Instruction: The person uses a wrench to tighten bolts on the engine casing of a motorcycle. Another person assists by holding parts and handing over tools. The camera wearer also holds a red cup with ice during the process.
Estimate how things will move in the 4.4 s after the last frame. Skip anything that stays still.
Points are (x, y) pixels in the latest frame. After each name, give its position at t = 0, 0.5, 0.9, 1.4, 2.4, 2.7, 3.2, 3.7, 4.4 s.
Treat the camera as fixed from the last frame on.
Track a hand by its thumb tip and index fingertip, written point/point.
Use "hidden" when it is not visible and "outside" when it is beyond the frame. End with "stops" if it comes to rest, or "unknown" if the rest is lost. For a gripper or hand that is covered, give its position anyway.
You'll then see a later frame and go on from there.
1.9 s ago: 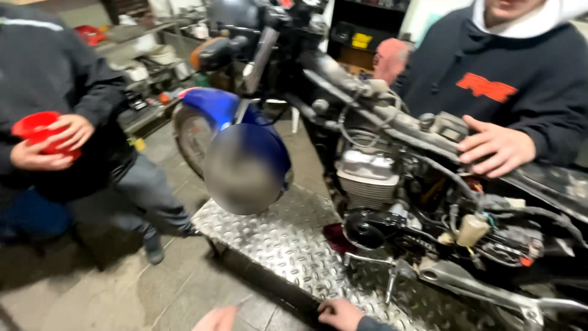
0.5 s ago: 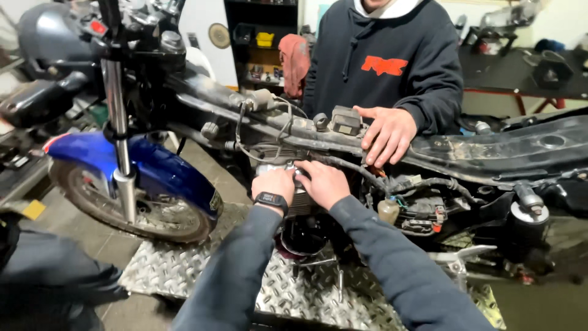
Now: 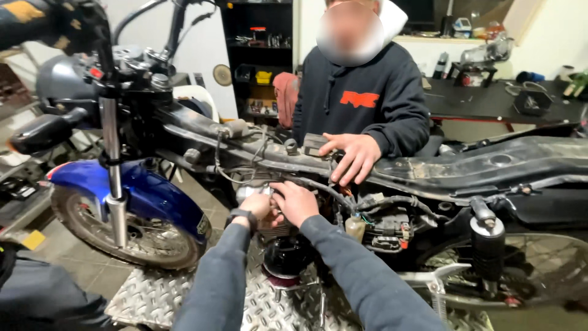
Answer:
silver combination wrench: (274, 200) (271, 200) (259, 191) (260, 190) (256, 190) (258, 189) (281, 201) (259, 199) (267, 196)
left hand: (272, 200)/(277, 208) (266, 197)/(274, 205) (252, 188)/(246, 193) (258, 192)/(253, 201) (248, 187)/(243, 192) (249, 189)/(250, 191) (285, 195)/(288, 209) (252, 193)/(252, 200) (266, 201)/(267, 215)
right hand: (275, 197)/(272, 186) (271, 194)/(268, 182) (268, 187)/(271, 184) (272, 187)/(273, 181) (269, 189)/(271, 180) (267, 193)/(272, 181) (274, 193)/(269, 181) (268, 190)/(272, 182) (271, 189)/(270, 179)

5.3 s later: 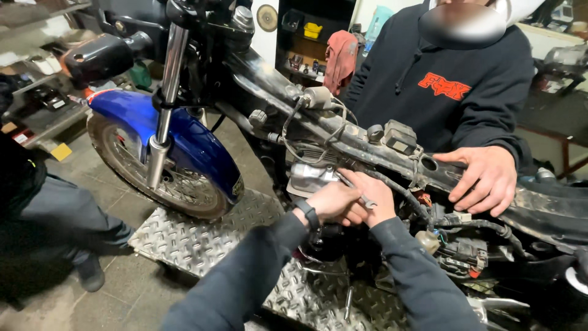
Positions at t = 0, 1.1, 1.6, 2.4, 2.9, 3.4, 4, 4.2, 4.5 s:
silver combination wrench: (355, 190) (334, 189) (340, 198) (351, 197) (337, 206) (330, 189) (332, 187) (347, 197) (336, 196)
left hand: (357, 192)/(360, 210) (333, 189)/(332, 203) (341, 193)/(338, 207) (352, 191)/(354, 205) (338, 201)/(338, 215) (319, 190)/(321, 199) (324, 188)/(322, 203) (351, 196)/(351, 211) (337, 201)/(341, 209)
right hand: (346, 189)/(341, 171) (340, 182)/(343, 171) (336, 187)/(340, 171) (337, 188)/(339, 173) (341, 201)/(343, 176) (332, 198)/(347, 174) (331, 194)/(342, 172) (346, 201)/(350, 174) (353, 192)/(367, 183)

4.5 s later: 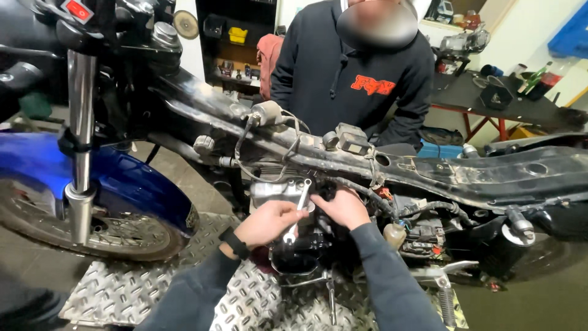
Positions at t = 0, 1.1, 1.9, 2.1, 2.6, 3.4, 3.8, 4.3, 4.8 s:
silver combination wrench: (300, 209) (317, 199) (309, 208) (313, 212) (302, 207) (286, 199) (335, 194) (291, 194) (290, 205)
left hand: (302, 215)/(307, 221) (317, 196)/(323, 210) (312, 207)/(304, 221) (313, 204)/(316, 216) (298, 203)/(292, 212) (281, 195)/(278, 202) (344, 199)/(347, 212) (276, 198)/(276, 209) (284, 206)/(283, 217)
right hand: (314, 200)/(326, 187) (307, 206)/(301, 180) (305, 198)/(302, 180) (302, 193)/(303, 178) (299, 196)/(303, 181) (298, 195)/(304, 180) (314, 189)/(311, 179) (303, 194)/(307, 180) (296, 203)/(302, 178)

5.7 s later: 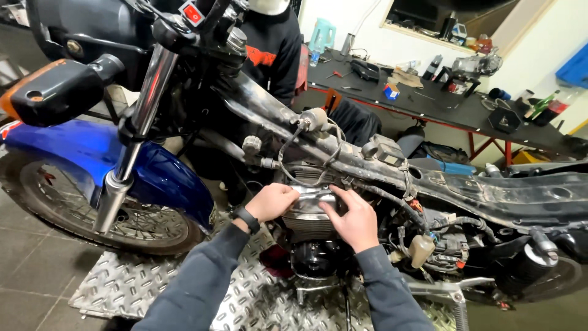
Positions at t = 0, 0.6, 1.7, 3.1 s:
silver combination wrench: (311, 197) (345, 219) (316, 198) (350, 213)
left hand: (297, 193)/(296, 205) (349, 239)/(348, 250) (305, 205)/(308, 206) (354, 218)/(354, 234)
right hand: (321, 204)/(331, 187) (334, 197)/(343, 187) (333, 200)/(337, 189) (335, 210)/(335, 192)

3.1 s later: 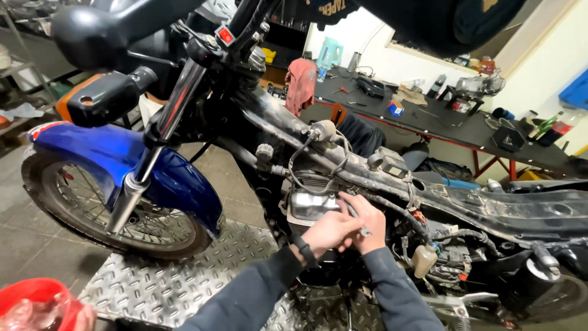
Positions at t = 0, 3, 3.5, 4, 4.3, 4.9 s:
silver combination wrench: (355, 216) hidden hidden hidden (354, 261) (341, 213)
red plastic cup with ice: (39, 309) outside outside outside outside outside
left hand: (359, 221)/(358, 237) outside outside outside outside outside

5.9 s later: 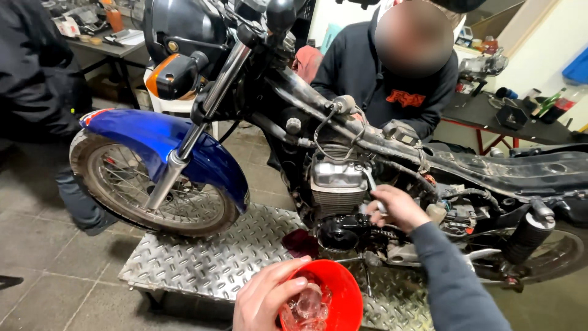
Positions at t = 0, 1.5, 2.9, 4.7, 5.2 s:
red plastic cup with ice: (320, 298) (331, 286) (334, 276) (325, 264) (257, 288)
left hand: (321, 310)/(298, 277) (343, 317)/(315, 253) (341, 315)/(327, 253) (334, 282)/(305, 233) (277, 307)/(243, 263)
right hand: (375, 190)/(370, 193) (359, 306)/(348, 303) unknown

